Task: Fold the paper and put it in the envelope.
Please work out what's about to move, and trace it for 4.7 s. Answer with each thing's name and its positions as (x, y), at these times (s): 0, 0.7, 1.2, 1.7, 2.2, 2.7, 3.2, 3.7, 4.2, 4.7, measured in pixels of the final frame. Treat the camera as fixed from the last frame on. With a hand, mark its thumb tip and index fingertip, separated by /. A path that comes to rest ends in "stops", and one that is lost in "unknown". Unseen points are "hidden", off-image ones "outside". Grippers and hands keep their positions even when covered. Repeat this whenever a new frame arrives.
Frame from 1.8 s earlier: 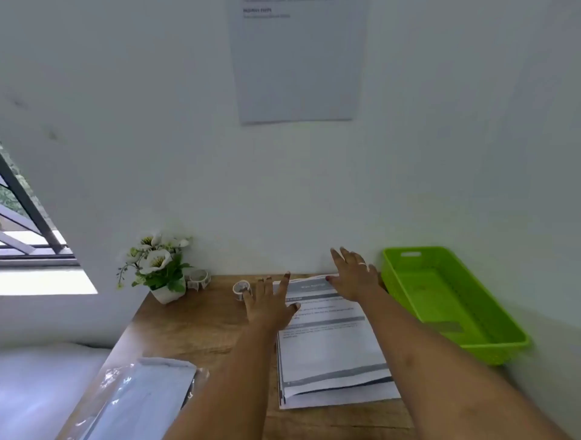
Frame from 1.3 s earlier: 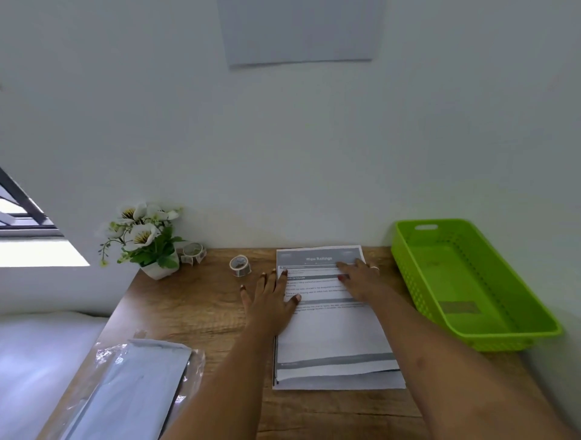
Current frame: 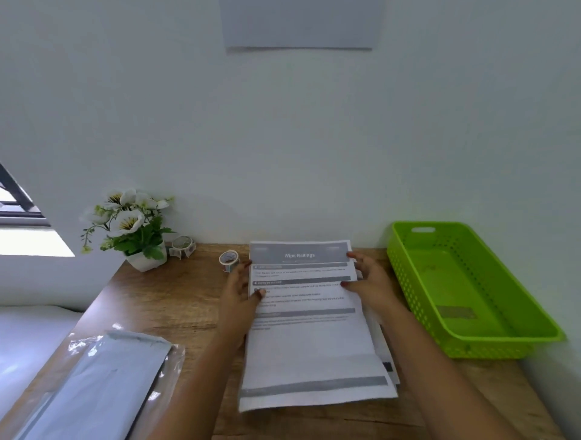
printed paper sheet: (310, 322) (313, 326) (317, 338) (324, 343) (318, 328) (319, 307) (323, 313) (308, 269) (317, 283) (302, 274)
left hand: (264, 292)/(255, 265) (256, 326)/(259, 323) (275, 331)/(273, 331) (273, 332)/(280, 336) (240, 323)/(246, 328) (250, 331)/(258, 329) (264, 346)/(260, 324) (256, 346)/(250, 312) (243, 336)/(257, 343) (261, 340)/(267, 343)
right hand: (343, 287)/(346, 256) (355, 318)/(350, 294) (344, 331)/(345, 320) (356, 330)/(352, 323) (369, 331)/(366, 320) (376, 324)/(380, 317) (376, 331)/(375, 333) (369, 338)/(364, 310) (372, 342)/(367, 342) (337, 340)/(332, 321)

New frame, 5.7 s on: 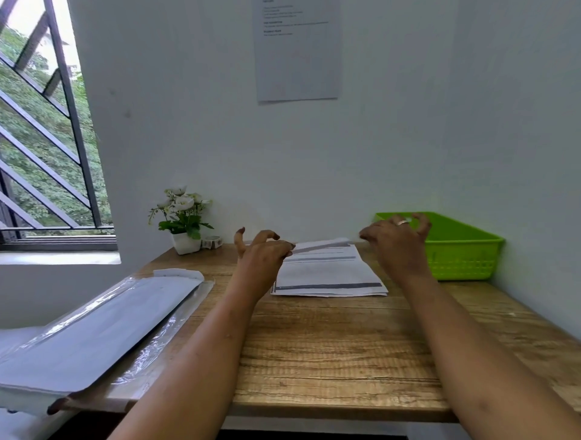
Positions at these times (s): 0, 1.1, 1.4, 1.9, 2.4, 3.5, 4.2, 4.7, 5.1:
printed paper sheet: (323, 245) (355, 275) (397, 290) (397, 290) (397, 290) (397, 290) (397, 290) (377, 293) (385, 277)
white envelope: (113, 319) (113, 319) (113, 319) (113, 319) (145, 303) (326, 220) (318, 250) (314, 255) (313, 255)
left hand: (278, 248)/(288, 245) (262, 263)/(270, 272) (248, 261)/(252, 267) (217, 255)/(228, 251) (162, 275)/(161, 265) (322, 237)/(317, 224) (346, 276)/(339, 263) (326, 280)/(340, 271) (321, 280)/(331, 283)
right hand: (380, 237)/(372, 238) (372, 264)/(360, 259) (353, 274)/(351, 271) (272, 261)/(268, 258) (190, 277)/(188, 270) (357, 251)/(366, 241) (352, 263)/(351, 271) (367, 287)/(388, 264) (386, 263)/(385, 261)

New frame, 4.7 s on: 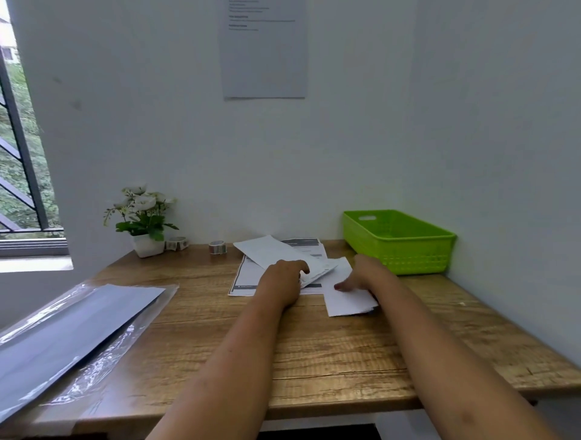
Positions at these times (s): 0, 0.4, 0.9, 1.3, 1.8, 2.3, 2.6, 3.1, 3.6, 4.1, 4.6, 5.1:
printed paper sheet: (343, 290) (351, 275) (347, 266) (350, 273) (347, 269) (338, 280) (311, 275) (319, 256) (331, 259) (306, 260) (304, 257) hidden
white envelope: (281, 255) (280, 255) (279, 252) (272, 248) (276, 248) (285, 247) (301, 245) (300, 242) (306, 243) (296, 245) (305, 246) (315, 257)
left hand: (295, 279)/(308, 270) (290, 280)/(300, 282) (299, 276)/(296, 271) (286, 267)/(291, 263) (289, 255)/(293, 253) (297, 252)/(299, 249) (286, 248)/(288, 243) (286, 249)/(289, 245) (289, 250)/(292, 243) (279, 246)/(282, 239) (287, 246)/(288, 241) (304, 251)/(308, 245)
right hand: (335, 285)/(354, 262) (352, 261)/(351, 259) (351, 263)/(335, 243) (343, 275)/(325, 276) (335, 272)/(329, 274) (326, 249)/(327, 254) (343, 282)/(314, 265) (328, 244)/(324, 253) (334, 228)/(341, 249) (330, 261)/(307, 262) (312, 251)/(328, 246) (319, 261)/(327, 250)

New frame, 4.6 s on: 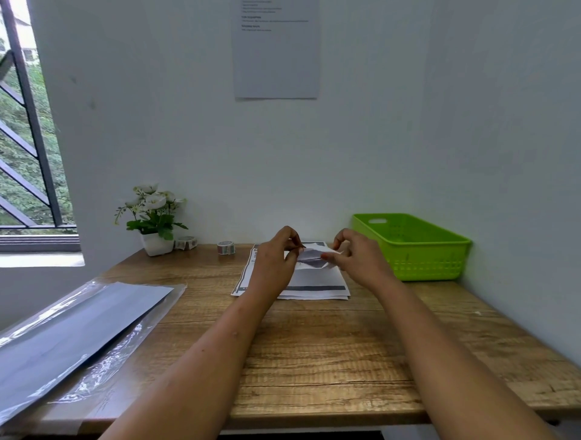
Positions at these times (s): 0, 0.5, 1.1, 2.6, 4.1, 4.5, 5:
white envelope: (315, 249) (325, 261) (317, 259) (313, 258) (294, 229) (301, 284) (305, 287)
left hand: (296, 248)/(297, 242) (313, 254)/(316, 248) (300, 259)/(300, 255) (310, 268)/(315, 262) (226, 228)/(235, 227) (242, 277)/(231, 271) (296, 279)/(300, 267)
right hand: (321, 253)/(337, 249) (328, 264)/(336, 253) (313, 290)/(318, 272) (323, 259)/(319, 261) (354, 227)/(356, 225) (347, 277)/(363, 256) (308, 277)/(308, 266)

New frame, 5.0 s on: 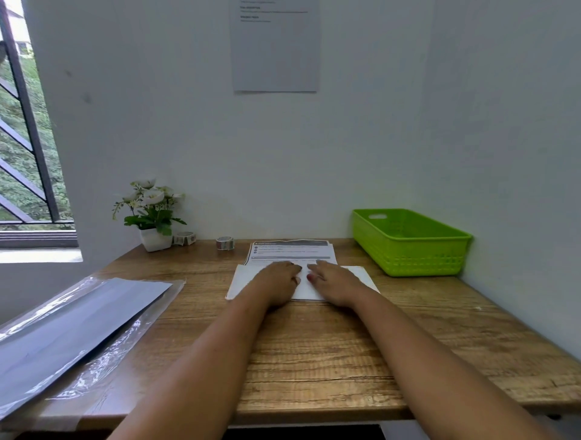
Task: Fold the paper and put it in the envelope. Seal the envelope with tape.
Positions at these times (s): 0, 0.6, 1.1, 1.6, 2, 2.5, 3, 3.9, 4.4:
small patterned tape roll: (225, 243) (225, 243) (226, 241) (228, 242) (227, 242) (260, 239) (280, 237) (282, 233) (275, 231)
left hand: (296, 274)/(300, 262) (295, 280)/(282, 265) (222, 251)/(228, 242) (219, 249)/(222, 238) (227, 249)/(221, 242) (269, 243)/(259, 248) (286, 243)/(275, 243) (290, 244)/(278, 233) (281, 242)/(279, 223)
right hand: (308, 273)/(308, 262) (331, 274)/(350, 265) (278, 262)/(286, 250) (277, 264)/(281, 261) (279, 263)/(279, 250) (275, 242)/(275, 235) (293, 230)/(291, 232) (298, 232)/(294, 232) (288, 231)/(286, 229)

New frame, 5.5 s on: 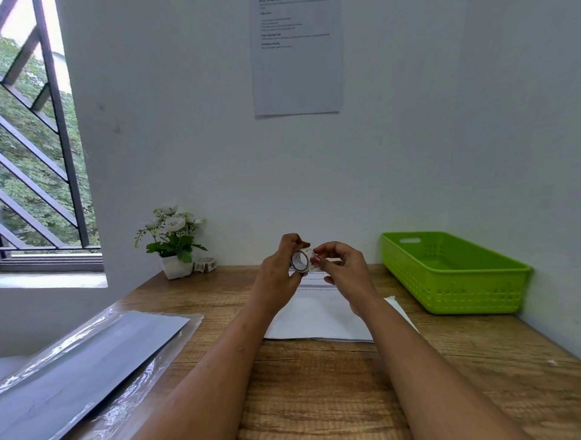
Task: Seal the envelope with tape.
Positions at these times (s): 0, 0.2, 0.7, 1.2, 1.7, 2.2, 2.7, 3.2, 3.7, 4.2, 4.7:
small patterned tape roll: (300, 261) (301, 261) (302, 258) (303, 259) (279, 268) (258, 278) (237, 288) stops
small piece of patterned tape: hidden hidden (315, 253) (319, 255) (322, 254) (321, 257) (316, 246) (317, 251) (313, 250) (308, 246) (305, 246)
left hand: (305, 268)/(300, 242) (306, 269)/(302, 242) (314, 269)/(310, 246) (313, 270)/(307, 247) (287, 271)/(280, 256) (267, 267)/(266, 257) (307, 249)/(314, 252) (309, 253)/(314, 256) (312, 250)/(312, 242) (296, 238)/(309, 233) (296, 252)/(294, 232)
right hand: (312, 255)/(313, 249) (314, 254)/(312, 246) (323, 247)/(318, 246) (321, 246)/(316, 247) (320, 248)/(326, 242) (326, 247)/(327, 245) (324, 243)/(324, 245) (324, 248)/(321, 242) (314, 256)/(318, 252) (315, 253)/(313, 246) (316, 252)/(313, 249)

